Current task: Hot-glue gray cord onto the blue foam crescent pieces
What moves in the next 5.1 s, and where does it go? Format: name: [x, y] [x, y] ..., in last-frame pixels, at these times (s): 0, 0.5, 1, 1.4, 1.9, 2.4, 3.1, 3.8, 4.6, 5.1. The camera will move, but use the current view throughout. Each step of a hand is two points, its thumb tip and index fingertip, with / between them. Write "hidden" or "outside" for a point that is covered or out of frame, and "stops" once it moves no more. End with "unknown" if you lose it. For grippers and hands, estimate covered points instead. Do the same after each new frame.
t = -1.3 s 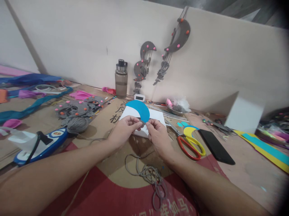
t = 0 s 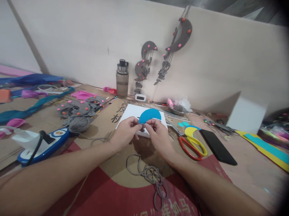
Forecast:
blue foam crescent: [150, 113] [154, 114] [151, 113] [150, 111] [145, 105] [141, 105] [140, 105] [142, 107] [141, 109] [140, 108]
blue hot glue gun: [152, 121] [152, 121] [152, 121] [152, 121] [152, 121] [150, 123] [173, 108] [150, 119] stops
left hand: [144, 125]/[141, 128] [146, 125]/[146, 127] [142, 120]/[140, 122] [141, 120]/[140, 122] [136, 116]/[135, 117] [133, 115]/[133, 115] stops
right hand: [147, 123]/[146, 124] [149, 123]/[148, 128] [145, 127]/[143, 130] [146, 129]/[143, 128] [152, 123]/[151, 123] [155, 130]/[158, 124] [163, 120]/[166, 115] [148, 128]/[147, 124] stops

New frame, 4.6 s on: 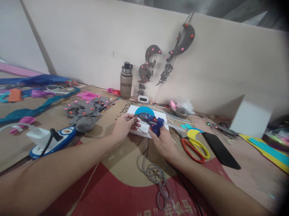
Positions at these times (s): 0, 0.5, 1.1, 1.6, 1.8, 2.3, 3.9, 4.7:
blue foam crescent: [145, 110] [143, 109] [144, 107] [149, 105] [149, 106] [157, 113] [161, 117] [142, 115]
left hand: [139, 117]/[137, 118] [137, 117]/[135, 117] [136, 116]/[135, 116] [140, 113]/[139, 114] [140, 114]/[139, 115] [145, 121]/[144, 120] [149, 124]/[148, 129] [151, 127]/[149, 129]
right hand: [151, 129]/[150, 125] [151, 129]/[150, 124] [152, 128]/[152, 123] [154, 125]/[155, 127] [156, 123]/[160, 129] [145, 129]/[149, 120] [152, 124]/[150, 127] [151, 126]/[150, 128]

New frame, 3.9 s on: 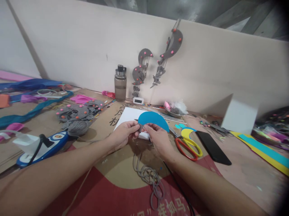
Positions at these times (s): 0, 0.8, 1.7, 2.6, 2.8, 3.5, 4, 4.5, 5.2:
blue foam crescent: [154, 118] [135, 117] [136, 112] [120, 105] [120, 105] [123, 104] [123, 105] [130, 101] [132, 104]
blue hot glue gun: [147, 123] [147, 123] [147, 123] [147, 123] [144, 122] [152, 116] [156, 115] [161, 115] [151, 119]
left hand: [142, 126]/[142, 130] [145, 129]/[143, 130] [144, 128]/[142, 128] [130, 116]/[130, 117] [131, 116]/[130, 117] [132, 117]/[131, 119] [133, 118]/[132, 120] [138, 114]/[136, 115] [139, 116]/[137, 117]
right hand: [145, 125]/[144, 128] [145, 127]/[143, 129] [146, 128]/[147, 127] [140, 138]/[137, 137] [145, 127]/[147, 131] [154, 125]/[154, 124] unknown

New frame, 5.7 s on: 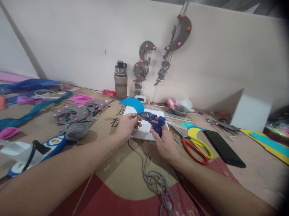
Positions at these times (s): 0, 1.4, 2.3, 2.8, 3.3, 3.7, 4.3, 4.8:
blue foam crescent: [134, 103] [129, 102] [141, 104] [141, 106] [142, 107] [143, 107] [147, 108] [150, 115]
blue hot glue gun: [155, 121] [159, 119] [155, 128] stops
left hand: [141, 117]/[140, 118] [139, 114]/[137, 115] [146, 120]/[144, 119] [148, 122]/[145, 123] [149, 122]/[146, 123] [149, 123]/[147, 125] [152, 126]/[150, 129] [154, 128]/[150, 127]
right hand: [153, 129]/[153, 121] [156, 126]/[156, 121] [149, 125]/[152, 119] [153, 124]/[153, 125] [156, 122]/[155, 125] [157, 121]/[156, 125] [155, 123]/[155, 126] [155, 124]/[154, 127]

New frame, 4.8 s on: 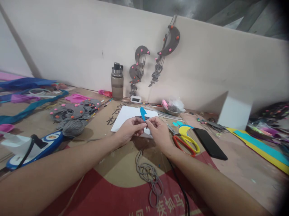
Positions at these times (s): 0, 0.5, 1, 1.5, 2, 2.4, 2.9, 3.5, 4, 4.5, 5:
blue foam crescent: [143, 113] [153, 114] [152, 116] [144, 107] [142, 106] [142, 107] [142, 108] [140, 106] stops
blue hot glue gun: [147, 124] [147, 124] [147, 124] [147, 124] [149, 122] [159, 108] [161, 106] [150, 114] [149, 116] stops
left hand: [146, 124]/[143, 124] [143, 120]/[141, 121] [144, 122]/[143, 123] [138, 116]/[138, 118] [137, 115]/[136, 117] stops
right hand: [147, 121]/[147, 124] [146, 122]/[143, 123] [146, 125]/[143, 125] [151, 121]/[149, 121] [151, 128]/[155, 121] [159, 117]/[161, 115] [155, 117]/[160, 111] [150, 124]/[152, 114] stops

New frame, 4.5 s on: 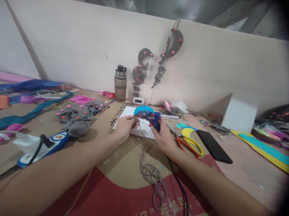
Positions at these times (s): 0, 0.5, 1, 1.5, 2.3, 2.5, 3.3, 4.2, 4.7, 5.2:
blue foam crescent: [144, 109] [143, 108] [142, 109] [141, 106] [149, 110] [151, 111] [153, 118] [156, 115] stops
blue hot glue gun: [152, 118] [152, 118] [153, 117] [155, 116] [148, 123] [148, 123] hidden hidden hidden hidden
left hand: [140, 118]/[139, 120] [139, 117]/[138, 119] [139, 116]/[138, 118] [137, 115]/[136, 116] [143, 118]/[142, 120] [144, 120]/[143, 120] [147, 125]/[146, 124] [149, 124]/[145, 126] stops
right hand: [152, 126]/[153, 117] [152, 126]/[154, 116] [153, 125]/[154, 116] [154, 124]/[157, 117] [151, 125]/[152, 124] [146, 126]/[148, 121] [144, 127]/[149, 121] [145, 128]/[148, 124] [148, 125]/[148, 124] [149, 125]/[146, 126]

